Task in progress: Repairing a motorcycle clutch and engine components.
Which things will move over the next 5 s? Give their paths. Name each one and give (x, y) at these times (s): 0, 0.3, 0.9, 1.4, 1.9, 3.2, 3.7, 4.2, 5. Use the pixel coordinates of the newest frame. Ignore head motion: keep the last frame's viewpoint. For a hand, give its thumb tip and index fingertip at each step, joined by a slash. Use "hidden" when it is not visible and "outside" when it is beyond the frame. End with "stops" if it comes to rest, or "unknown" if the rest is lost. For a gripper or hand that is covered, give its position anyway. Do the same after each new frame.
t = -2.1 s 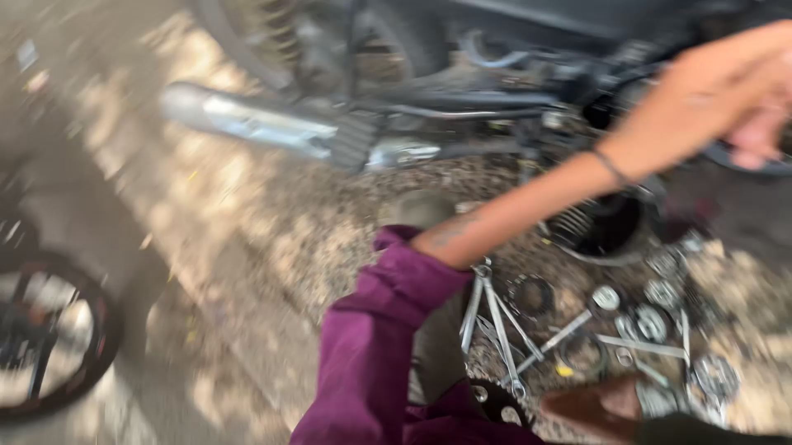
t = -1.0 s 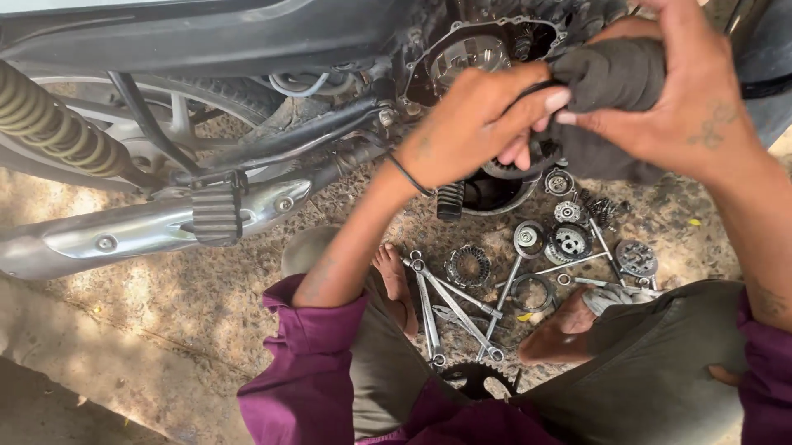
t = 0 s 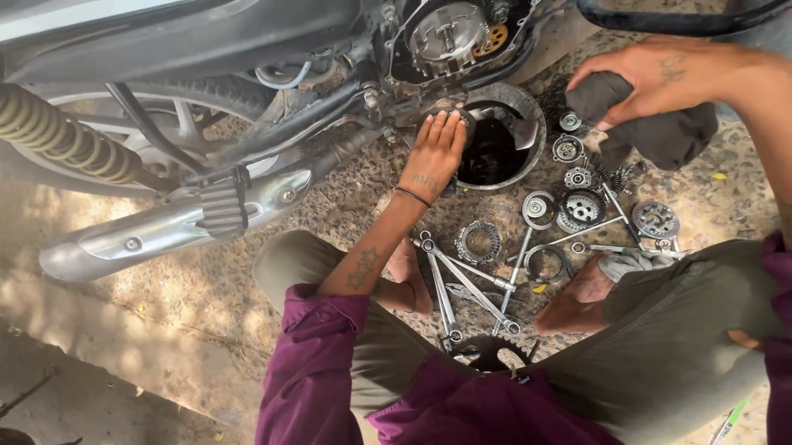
dark grey-brown rag: (646, 121) (657, 116) (648, 126) (663, 137) (638, 141) (562, 101) (566, 74) (572, 72) (642, 73)
plain steel clutch plate: (540, 209) (540, 209) (540, 209) (540, 209) (565, 201) (498, 126) (496, 115) (503, 105) (485, 94)
left hand: (455, 143)/(463, 117) (466, 155)/(458, 130) (481, 169)/(493, 143) (521, 208)/(510, 198) (547, 191)/(552, 182) (503, 98)/(506, 109) (491, 67)/(493, 97) (478, 56)/(481, 87) (476, 82)/(476, 76)
right hand: (601, 130)/(576, 85) (614, 121)/(587, 79) (612, 126)/(592, 91) (629, 135)/(609, 107) (606, 151)/(588, 121) (533, 119)/(522, 3) (543, 98)/outside (537, 95)/outside (622, 64)/(630, 3)

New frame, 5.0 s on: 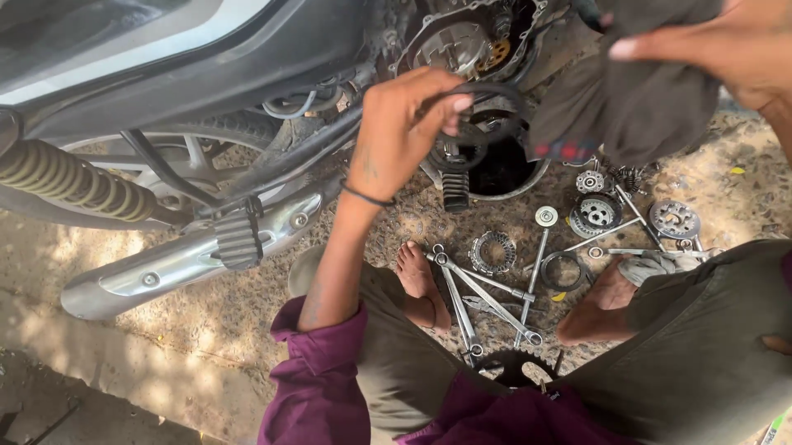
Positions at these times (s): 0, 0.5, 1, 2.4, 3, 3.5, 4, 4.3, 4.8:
dark grey-brown rag: (631, 87) (597, 103) (605, 110) (678, 177) (649, 172) (641, 48) outside (630, 1) outside
plain steel clutch plate: (483, 115) (455, 147) (475, 145) stops
plain steel clutch plate: (563, 271) (563, 271) (563, 271) (563, 271) (568, 267) (566, 239) (559, 144) outside hidden
left hand: (473, 105)/(472, 99) (454, 174)/(462, 147) (484, 169)/(481, 131) (537, 245)/(541, 239) (569, 251)/(571, 248) (516, 62)/(524, 78) outside outside outside
right hand: (610, 79)/(614, 22) (583, 93)/(594, 8) (591, 88)/(598, 31) (639, 180)/(606, 141) (642, 170)/(602, 129) (607, 94)/outside (617, 12)/outside outside outside

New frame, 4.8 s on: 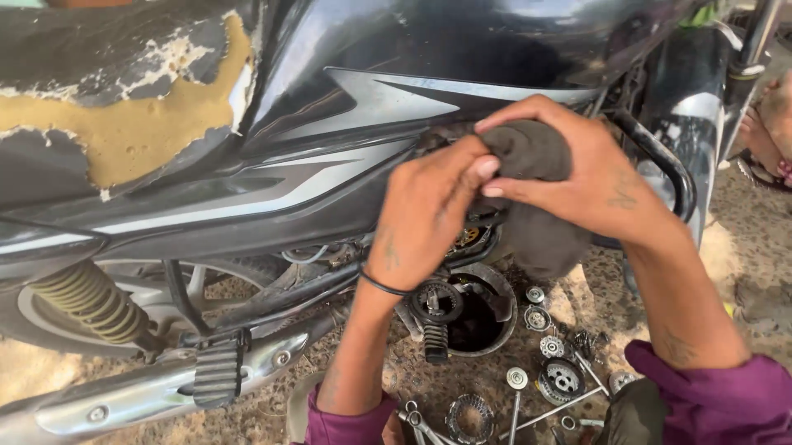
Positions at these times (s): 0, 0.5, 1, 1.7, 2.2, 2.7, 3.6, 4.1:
dark grey-brown rag: (536, 192) (544, 182) (514, 187) (528, 188) (474, 205) (493, 207) (548, 232) (550, 233)
plain steel clutch plate: (460, 161) (482, 168) (453, 148) (440, 145) (431, 143) (451, 161) (463, 229) (441, 262)
left hand: (495, 160)/(485, 175) (431, 122)/(449, 147) (438, 117)/(452, 144) (455, 148)/(454, 146) (388, 116)/(389, 98) (407, 123)/(432, 138) (427, 255)/(441, 238) (439, 281)/(445, 266)
right hand: (498, 186)/(499, 112) (515, 157)/(536, 86) (488, 168)/(518, 96) (499, 187)/(503, 126) (464, 170)/(486, 105) (478, 170)/(496, 114) (514, 227)/(505, 196) (513, 219)/(507, 186)

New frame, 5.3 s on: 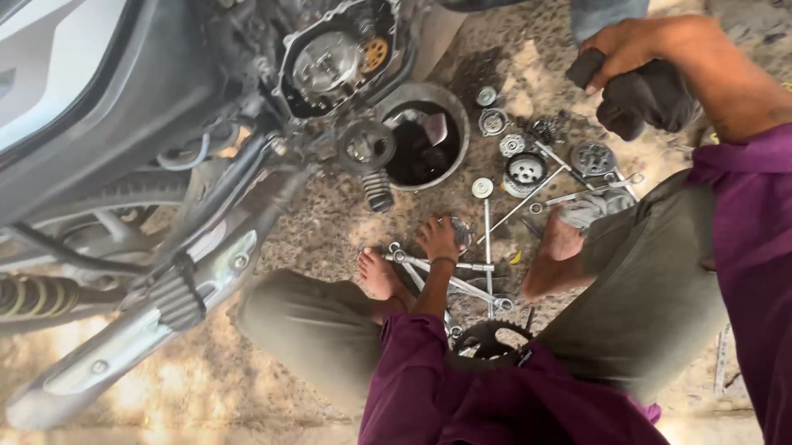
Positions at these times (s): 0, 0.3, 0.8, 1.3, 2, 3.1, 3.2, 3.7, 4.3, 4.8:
dark grey-brown rag: (641, 96) (615, 102) (614, 104) (587, 121) (517, 120) (466, 128) (471, 125) (465, 125) (448, 165) (467, 137)
tabbed clutch friction plate: (450, 235) (458, 237) (450, 220) (497, 202) (435, 142) (402, 143) (403, 146) (342, 163) (371, 170) (411, 166)
left hand: (459, 245)/(442, 219) (452, 232)/(449, 222) (445, 217)/(448, 203) (492, 190)/(496, 185) (413, 148)/(423, 154) (358, 154)/(381, 143) (367, 152)/(380, 134) (336, 161)/(343, 151) (353, 174)/(358, 163) (418, 171)/(413, 150)
right hand: (595, 94)/(588, 71) (570, 100)/(552, 75) (570, 107)/(553, 80) (553, 126)/(536, 101) (498, 124)/(473, 79) (438, 135)/(421, 77) (441, 144)/(424, 87) (450, 125)/(434, 72) (425, 164)/(412, 116) (447, 148)/(423, 108)

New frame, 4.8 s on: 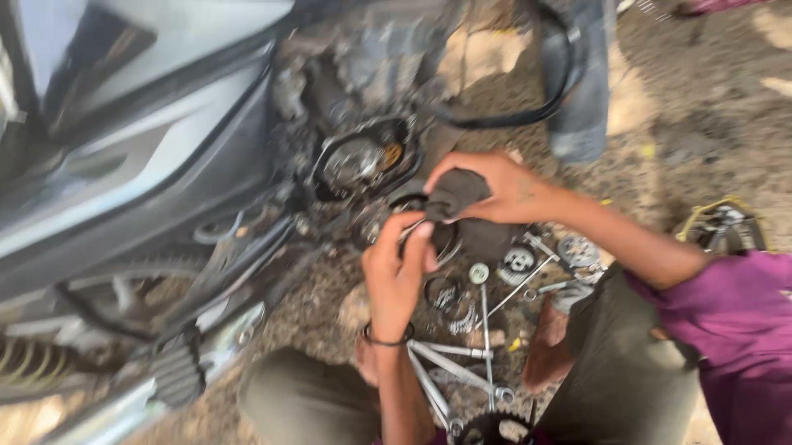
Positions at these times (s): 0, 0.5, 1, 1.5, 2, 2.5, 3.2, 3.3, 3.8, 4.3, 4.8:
dark grey-brown rag: (470, 210) (461, 231) (472, 238) (501, 180) (511, 167) (505, 173) (511, 179) (516, 182) (509, 175) (528, 205) (485, 227)
tabbed clutch friction plate: (427, 229) (429, 245) (426, 234) (400, 244) (350, 224) (385, 227) stops
tabbed clutch friction plate: (442, 292) (442, 292) (442, 292) (442, 292) (442, 292) (442, 292) (442, 292) (443, 291) (446, 287) (481, 282) (451, 243)
left hand: (431, 234)/(426, 217) (417, 235)/(422, 231) (391, 233)/(394, 228) (375, 234)/(387, 227) (353, 234)/(354, 223) (391, 246)/(396, 230) (453, 254)/(457, 246) (487, 282)/(492, 275) (454, 312)/(454, 295) (477, 270)/(479, 270) (452, 231)/(450, 227)
right hand: (454, 218)/(435, 185) (436, 248)/(416, 206) (446, 234)/(431, 196) (473, 177)/(470, 145) (493, 150)/(490, 122) (486, 150)/(486, 124) (498, 149)/(501, 123) (496, 147)/(499, 121) (488, 150)/(490, 122) (499, 210)/(481, 178) (475, 244)/(451, 202)

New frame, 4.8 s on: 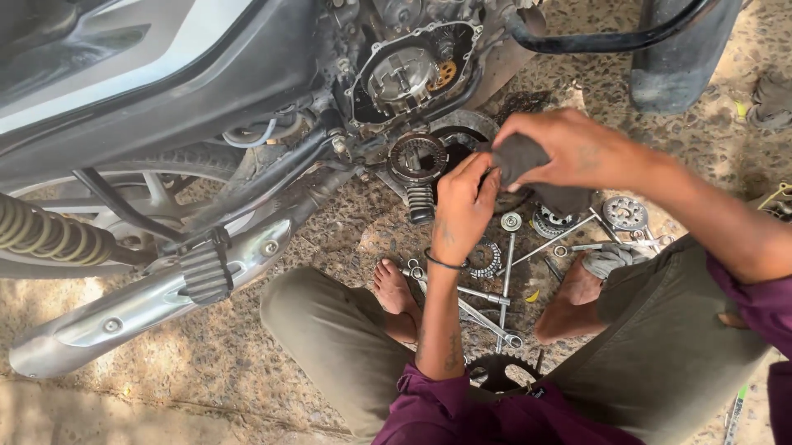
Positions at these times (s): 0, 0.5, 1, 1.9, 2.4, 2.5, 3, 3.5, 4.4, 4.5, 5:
dark grey-brown rag: (538, 171) (516, 168) (508, 174) (513, 172) (509, 175) (509, 179) (518, 175) (510, 170) (566, 93) (569, 96) (569, 106)
tabbed clutch friction plate: (497, 183) (478, 185) (463, 184) (459, 185) (442, 189) (446, 190) (451, 174) (457, 184) (401, 157) (418, 161) (422, 159)
left hand: (498, 171)/(497, 166) (470, 166)/(471, 163) (447, 168)/(451, 160) (476, 186)/(463, 163) (430, 179)/(430, 167) (439, 178)/(439, 169) (406, 183)/(411, 174) (416, 172)/(436, 161) (398, 180)/(401, 158) (407, 177)/(413, 155) (437, 185)/(432, 161)
right hand: (523, 189)/(503, 137) (505, 172)/(499, 120) (498, 174)/(491, 124) (497, 175)/(488, 145) (495, 166)/(487, 121) (487, 189)/(479, 145) (493, 168)/(490, 130) (495, 151)/(493, 115) (545, 80)/(565, 41) (557, 64)/(578, 30) (554, 74)/(575, 38)

